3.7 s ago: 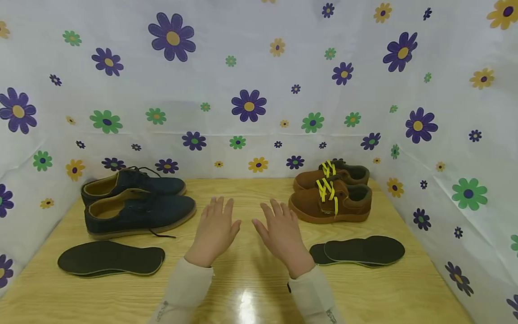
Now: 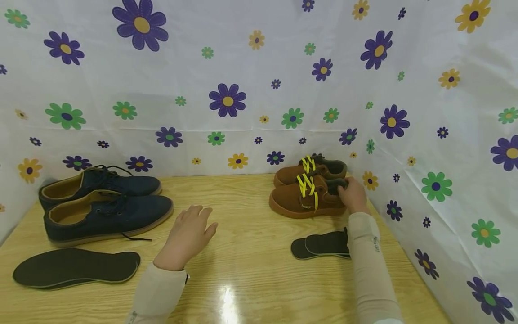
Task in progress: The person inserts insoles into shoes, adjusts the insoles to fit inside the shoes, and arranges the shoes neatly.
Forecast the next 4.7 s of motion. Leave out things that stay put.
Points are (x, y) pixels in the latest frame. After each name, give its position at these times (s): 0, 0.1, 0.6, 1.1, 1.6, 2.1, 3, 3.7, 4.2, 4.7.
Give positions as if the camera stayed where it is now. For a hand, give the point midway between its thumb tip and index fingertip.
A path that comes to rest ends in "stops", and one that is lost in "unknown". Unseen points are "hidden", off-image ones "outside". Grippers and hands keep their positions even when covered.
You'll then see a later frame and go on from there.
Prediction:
brown shoe with yellow laces: (310, 199) (310, 199) (309, 200) (307, 201) (305, 204) (298, 205) (270, 211) (253, 219) (244, 228) (241, 235)
right hand: (330, 181) (330, 181) (330, 184) (330, 186) (330, 193) (324, 196) (287, 208) (263, 219) (255, 232) (246, 244)

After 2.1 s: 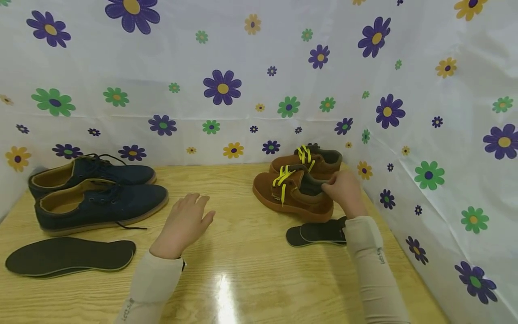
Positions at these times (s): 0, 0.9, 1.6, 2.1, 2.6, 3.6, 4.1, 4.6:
brown shoe with yellow laces: (294, 194) (264, 200) (247, 208) (240, 217) (234, 224) (230, 234) stops
left hand: (207, 203) (207, 202) (205, 199) (209, 198) (214, 203) (217, 207) stops
right hand: (319, 187) (282, 198) (259, 209) (250, 221) (242, 234) (237, 248) stops

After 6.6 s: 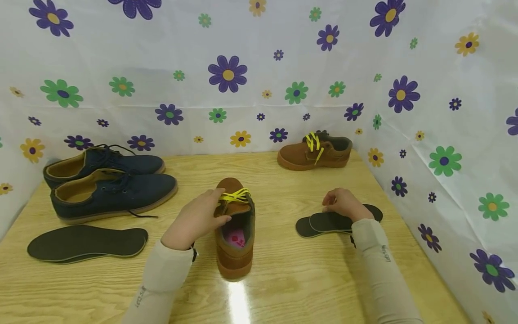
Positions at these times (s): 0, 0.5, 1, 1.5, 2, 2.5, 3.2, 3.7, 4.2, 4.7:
small black insole: (340, 221) (340, 221) (348, 223) (346, 224) (357, 220) (356, 219) (355, 217) (359, 214) (342, 206) (336, 195)
small black insole: (317, 231) (317, 231) (317, 231) (317, 231) (317, 231) (317, 231) (316, 236) (335, 225) (349, 225) (349, 225)
right hand: (311, 204) (320, 207) (326, 210) (317, 211) (296, 231) (296, 223) (296, 224) (299, 211) (303, 197) (304, 188)

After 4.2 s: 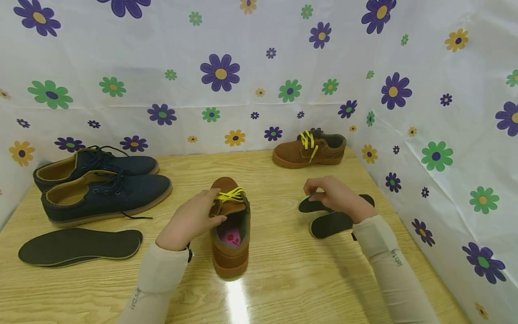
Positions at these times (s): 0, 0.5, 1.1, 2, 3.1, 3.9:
small black insole: (325, 202) (320, 194) (311, 186) (288, 170) (244, 160) (219, 172)
left hand: (217, 201) (217, 201) (218, 200) (235, 195) (188, 165) (177, 172)
right hand: (298, 195) (299, 186) (296, 171) (304, 147) (294, 159) (261, 168)

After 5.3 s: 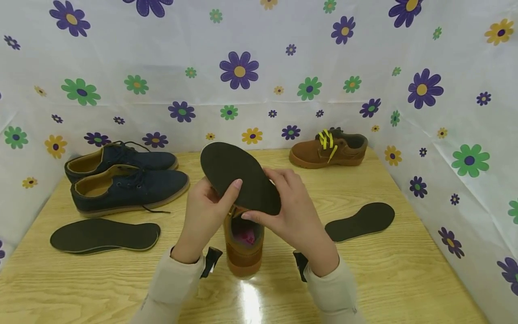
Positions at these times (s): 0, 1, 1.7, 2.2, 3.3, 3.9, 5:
small black insole: (242, 179) (286, 214) (276, 261) (261, 248) (251, 238) (244, 238) (247, 231)
left hand: (234, 182) (231, 211) (231, 203) stops
right hand: (247, 190) (277, 208) (264, 247) (250, 233) (240, 218) (235, 236) (246, 244)

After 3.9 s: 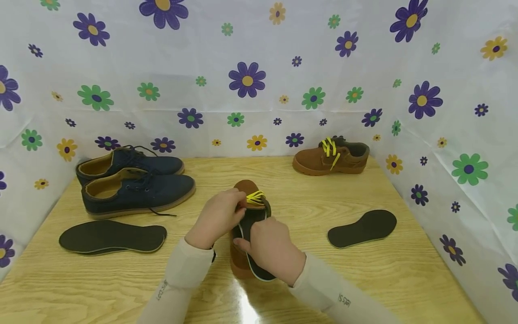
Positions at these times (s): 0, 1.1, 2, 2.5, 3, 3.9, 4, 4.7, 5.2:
small black insole: (250, 240) (254, 233) (252, 233) (253, 229) (251, 226) (250, 238) (249, 240) (245, 226) (248, 223)
right hand: (242, 238) (253, 245) (248, 252) (250, 244) (247, 234) (240, 224) (240, 223) (239, 236) (246, 233)

